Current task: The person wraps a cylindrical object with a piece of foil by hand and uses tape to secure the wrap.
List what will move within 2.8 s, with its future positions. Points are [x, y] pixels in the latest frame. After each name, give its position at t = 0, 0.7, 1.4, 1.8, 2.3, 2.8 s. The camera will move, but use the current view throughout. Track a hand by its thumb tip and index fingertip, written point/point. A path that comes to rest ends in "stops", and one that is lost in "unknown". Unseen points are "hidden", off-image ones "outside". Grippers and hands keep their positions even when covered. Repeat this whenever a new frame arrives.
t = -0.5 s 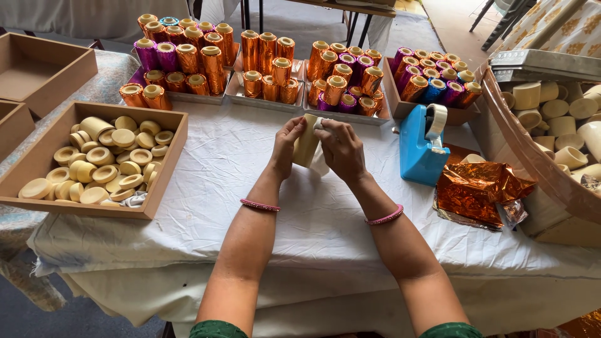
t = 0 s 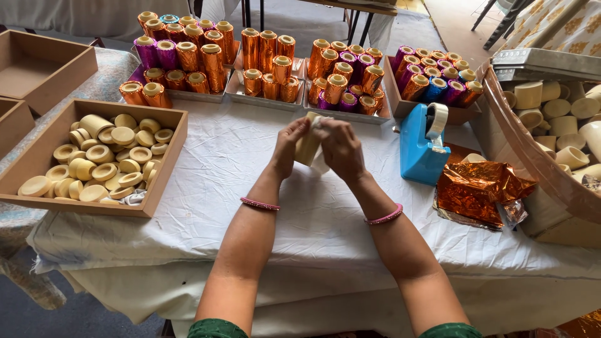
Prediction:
beige wooden cylinder: [307, 140] [302, 134] [303, 134] [291, 125] [292, 122] [318, 136]
small white cloth: [320, 152] [311, 139] [308, 142] [290, 150] [298, 146] [336, 166]
left hand: [303, 120]/[312, 118] [297, 117]/[304, 112] [294, 117]/[301, 115] [275, 110]/[294, 110] [294, 115]/[295, 112] [333, 145]/[316, 121]
right hand: [315, 138]/[313, 136] [307, 143]/[307, 133] [309, 147]/[307, 140] [293, 163]/[288, 159] [301, 156]/[298, 142] [415, 146]/[418, 107]

